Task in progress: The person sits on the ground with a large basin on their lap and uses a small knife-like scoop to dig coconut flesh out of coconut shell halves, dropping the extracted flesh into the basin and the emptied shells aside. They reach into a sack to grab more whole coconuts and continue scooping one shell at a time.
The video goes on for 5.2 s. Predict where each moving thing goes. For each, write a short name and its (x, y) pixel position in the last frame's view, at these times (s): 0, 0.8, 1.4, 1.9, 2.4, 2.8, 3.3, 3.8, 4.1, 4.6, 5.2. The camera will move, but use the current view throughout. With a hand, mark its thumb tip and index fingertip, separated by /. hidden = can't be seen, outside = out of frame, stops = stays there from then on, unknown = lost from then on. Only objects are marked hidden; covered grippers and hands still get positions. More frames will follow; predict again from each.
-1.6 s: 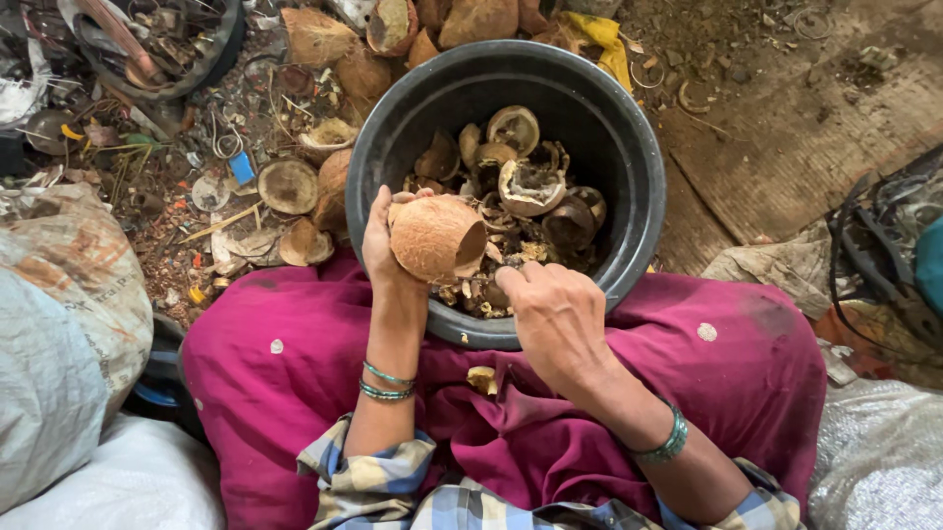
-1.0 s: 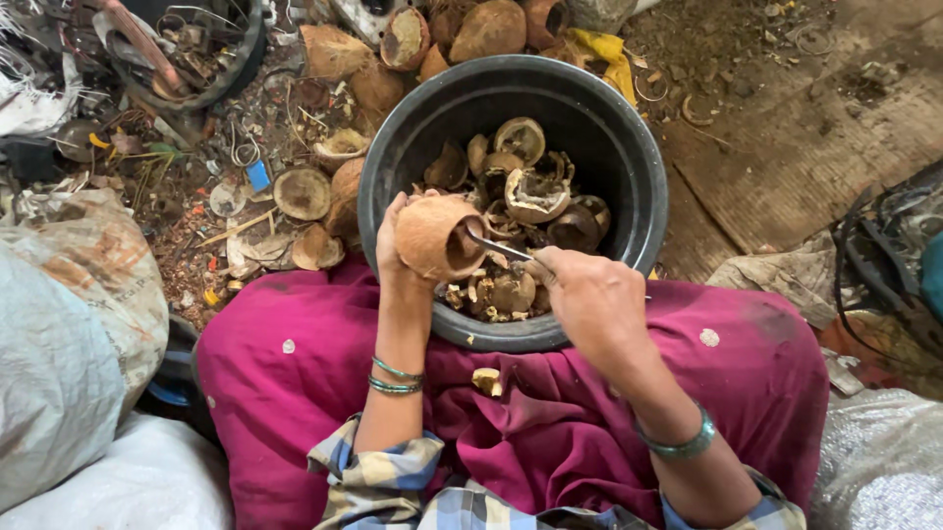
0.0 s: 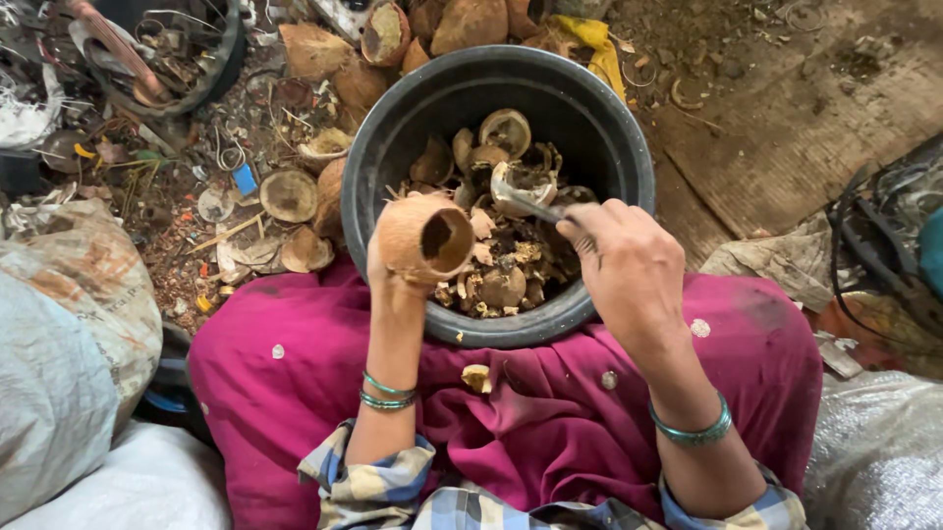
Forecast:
brown coconut shell with open end: (426, 238) (467, 243) (428, 237) (464, 243) (453, 241) (449, 241) (482, 221) (424, 230) (416, 231) (453, 260) (429, 244)
curved metal scooping knife: (545, 212) (522, 228) (506, 238) (523, 243) (516, 239) (513, 239) (525, 199) (481, 252) (485, 276) hidden hidden
left hand: (392, 195)/(421, 196) (376, 221)/(430, 222) (370, 212)/(386, 208) (370, 222)/(421, 225) (362, 211)/(411, 216) (389, 198)/(412, 202) (421, 208)/(461, 187) (371, 195)/(435, 185) (374, 190)/(409, 181) (436, 205)/(457, 206) (406, 198)/(440, 197)
right hand: (561, 225)/(568, 214) (541, 266)/(538, 258) (532, 260)/(535, 257) (550, 266)/(543, 257) (538, 262)/(527, 245) (529, 249)/(530, 238) (538, 225)/(534, 185) (503, 268)/(494, 250) (525, 289)/(510, 270) (511, 323)/(499, 297) (488, 309)/(484, 300)

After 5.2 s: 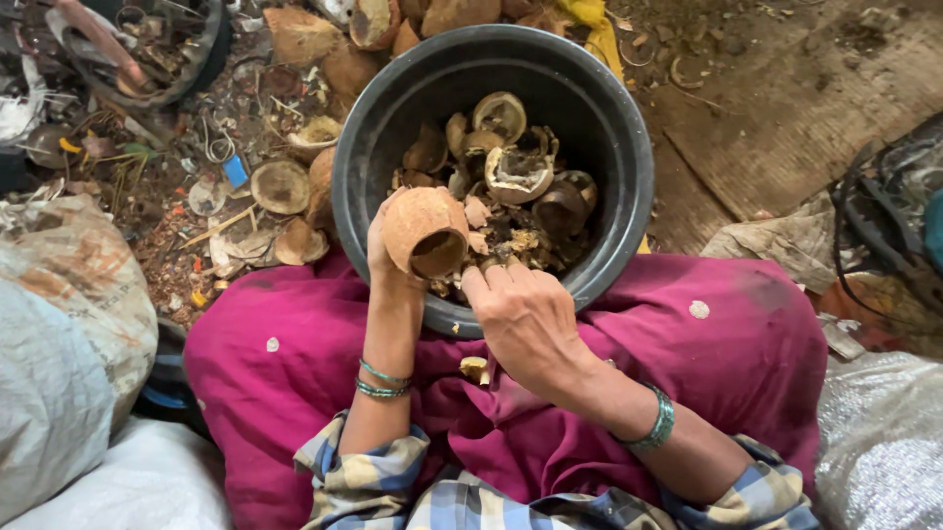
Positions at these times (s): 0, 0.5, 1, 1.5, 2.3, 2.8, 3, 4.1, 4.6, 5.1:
brown coconut shell with open end: (426, 233) (431, 238) (412, 221) (428, 246) (414, 212) (415, 237) (428, 249) (428, 225) (438, 238) (437, 257)
curved metal scooping knife: hidden (457, 281) (459, 251) (460, 297) (477, 240) (452, 291) (455, 288) (476, 269) (490, 273) (482, 275)
left hand: (401, 187)/(435, 185) (409, 190)/(444, 193) (383, 195)/(405, 182) (401, 195)/(416, 197) (366, 197)/(380, 194) (392, 188)/(422, 189) (405, 197)/(426, 202) (391, 185)/(424, 182) (405, 184)/(425, 190) (410, 198)/(429, 208)
right hand: (486, 298)/(482, 288) (482, 302)/(479, 289) (495, 269)/(485, 257) (496, 327)/(488, 301) (510, 253)/(505, 257) (489, 345)/(483, 302) (479, 320)/(472, 295) (517, 279)/(506, 277) (522, 292)/(504, 281) (485, 327)/(484, 317)

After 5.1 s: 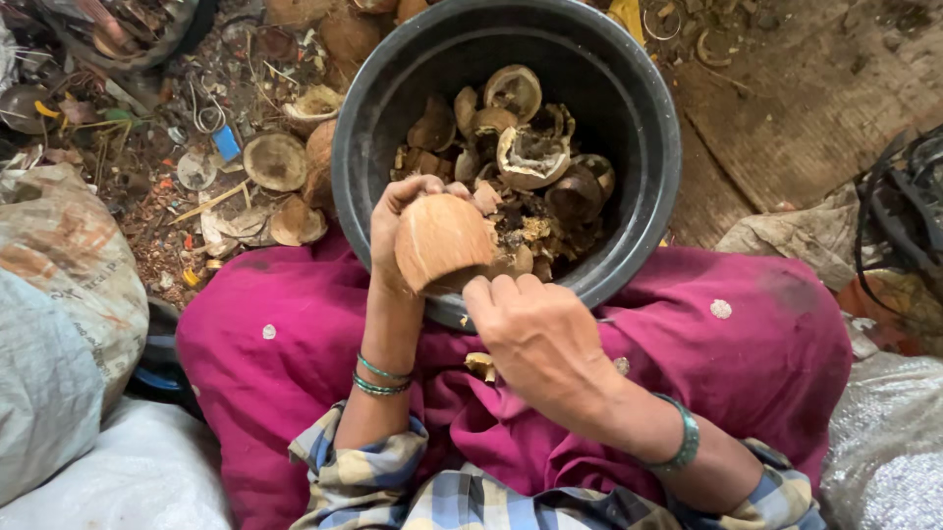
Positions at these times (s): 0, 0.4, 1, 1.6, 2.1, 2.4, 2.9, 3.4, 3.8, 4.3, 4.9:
brown coconut shell with open end: (443, 243) (428, 221) (421, 221) (433, 237) (426, 210) (424, 204) (434, 187) (422, 213) (448, 218) (434, 221) (436, 234)
curved metal scooping knife: (493, 266) (486, 267) (476, 269) (459, 263) (446, 258) (449, 252) (473, 249) (499, 246) (492, 263) (470, 273) (475, 273)
left hand: (416, 179)/(436, 190) (389, 172)/(407, 177) (393, 168)/(418, 168) (407, 183)/(425, 190) (371, 176)/(395, 174) (364, 174)/(388, 171) (363, 162)/(388, 159) (388, 162)/(411, 165) (416, 172)/(438, 163) (403, 167)/(441, 176) (399, 180)/(411, 183)
right hand: (494, 320)/(493, 310) (480, 295)/(476, 286) (519, 286)/(507, 281) (477, 314)/(471, 294) (484, 275)/(470, 264) (485, 268)/(472, 260) (505, 239)/(494, 221) (544, 261)/(524, 255) (526, 279)/(519, 271) (509, 294)/(498, 284) (480, 307)/(478, 301)

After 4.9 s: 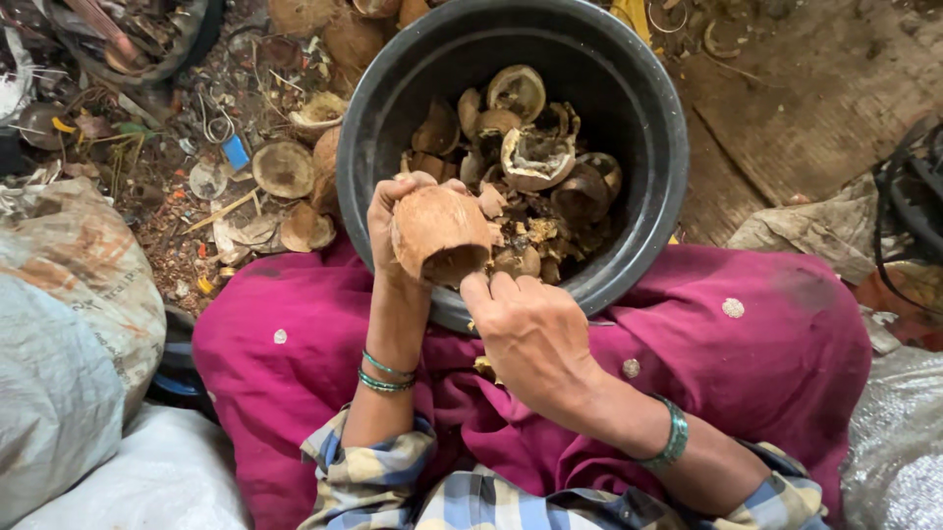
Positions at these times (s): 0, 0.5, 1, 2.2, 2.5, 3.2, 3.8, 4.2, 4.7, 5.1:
brown coconut shell with open end: (442, 236) (429, 230) (450, 255) (426, 218) (449, 248) (438, 210) (444, 244) (455, 238) (456, 211) (446, 216)
curved metal scooping knife: (482, 274) (485, 274) hidden (490, 252) (486, 249) (479, 242) hidden hidden hidden (469, 252)
left hand: (404, 183)/(416, 186) (391, 176)/(413, 183) (419, 193)/(432, 207) (385, 165)/(404, 168) (423, 188)/(442, 197) (398, 169)/(433, 164) (417, 187)/(440, 191) (424, 180)/(447, 190) (399, 159)/(424, 167) (401, 170)/(415, 170)
right hand: (488, 308)/(486, 302) (520, 282)/(513, 284) (496, 335)/(494, 327) (537, 267)/(514, 264) (519, 320)/(515, 311) (520, 254)/(513, 259) (512, 315)/(510, 312) (479, 305)/(483, 286) (499, 269)/(488, 255) (495, 267)/(482, 257)

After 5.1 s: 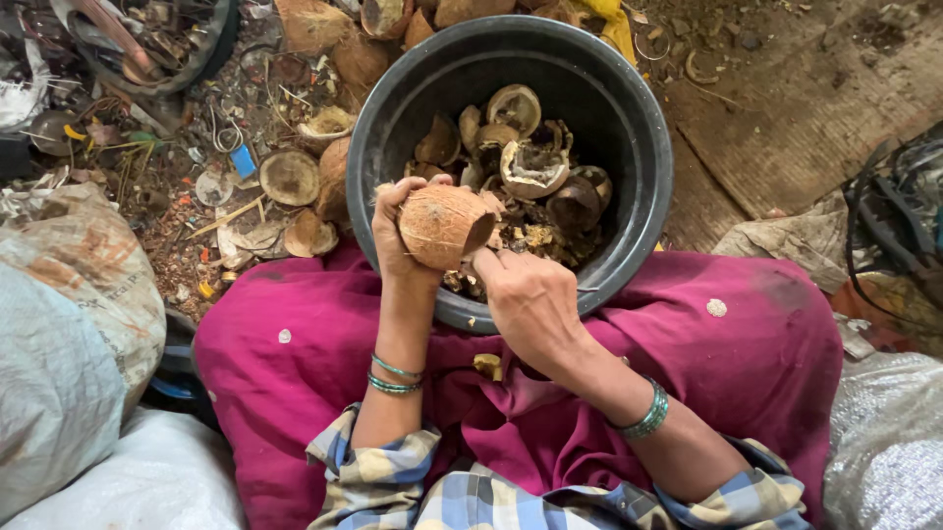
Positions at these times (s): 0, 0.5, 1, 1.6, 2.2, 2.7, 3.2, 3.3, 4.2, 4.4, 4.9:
brown coconut shell with open end: (445, 225) (405, 206) (406, 229) (441, 244) (446, 231) (451, 228) (439, 212) (442, 214) (405, 235) (426, 233) (434, 232)
curved metal scooping knife: (467, 258) (474, 236) (474, 260) (465, 277) (474, 259) (480, 255) (476, 236) (480, 240) (521, 228) (537, 216) (548, 209)
left hand: (403, 181)/(416, 181) (357, 188)/(364, 186) (361, 183)/(382, 185) (408, 186)/(431, 194) (405, 188)/(422, 189) (394, 177)/(418, 189) (383, 175)/(402, 178) (384, 172)/(404, 178) (357, 181)/(373, 193) (363, 181)/(400, 192) (374, 182)/(409, 191)
right hand: (491, 272)/(480, 263) (494, 250)/(495, 249) (534, 278)/(499, 253) (493, 300)/(487, 267) (496, 279)/(494, 273) (506, 272)/(497, 264) (496, 248)/(486, 240) (502, 254)/(494, 246) (551, 244)/(553, 234) (562, 231)/(570, 225) (574, 218)/(580, 218)

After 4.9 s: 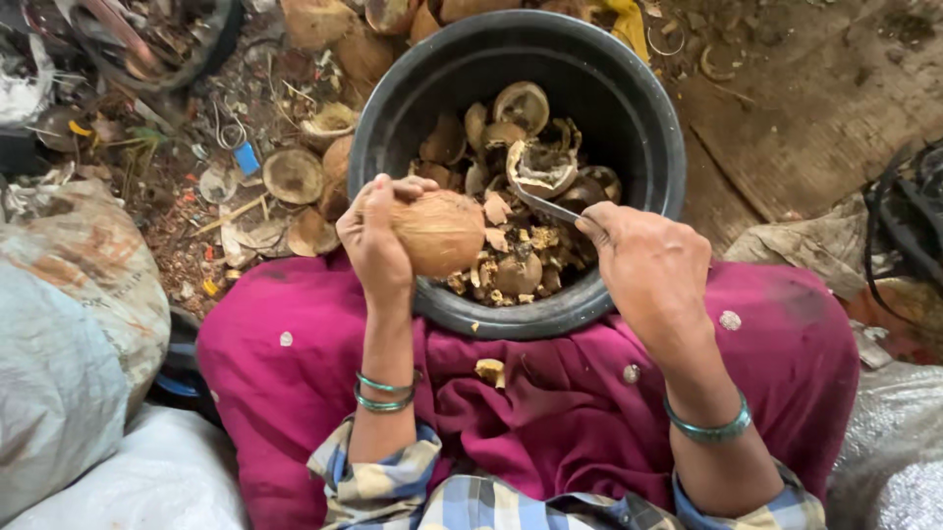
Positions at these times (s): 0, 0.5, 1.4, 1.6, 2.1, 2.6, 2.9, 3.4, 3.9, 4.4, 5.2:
brown coconut shell with open end: (438, 233) (408, 239) (451, 247) (454, 247) (445, 244) (434, 245) (440, 244) (418, 248) (399, 240) (381, 247) (380, 242)
curved metal scooping knife: (556, 211) (505, 244) (491, 270) (493, 270) (490, 268) (482, 268) (487, 272) (466, 288) (492, 244) (482, 266) (525, 216)
left hand: (377, 181)/(413, 190) (373, 184)/(383, 195) (391, 182)/(422, 203) (394, 185)/(425, 201) (369, 193)/(411, 204) (352, 205)/(402, 211) (363, 194)/(407, 205) (347, 189)/(381, 204) (300, 207)/(352, 210) (306, 193)/(336, 208) (328, 196)/(348, 188)
right hand: (582, 221)/(589, 221) (545, 270)/(521, 231) (515, 296)/(498, 284) (515, 301)/(504, 289) (516, 300)/(503, 285) (489, 283)/(492, 281) (507, 284)/(500, 285) (502, 300)/(496, 299) (531, 268)/(519, 267) (515, 285)/(512, 264) (560, 247)/(548, 208)

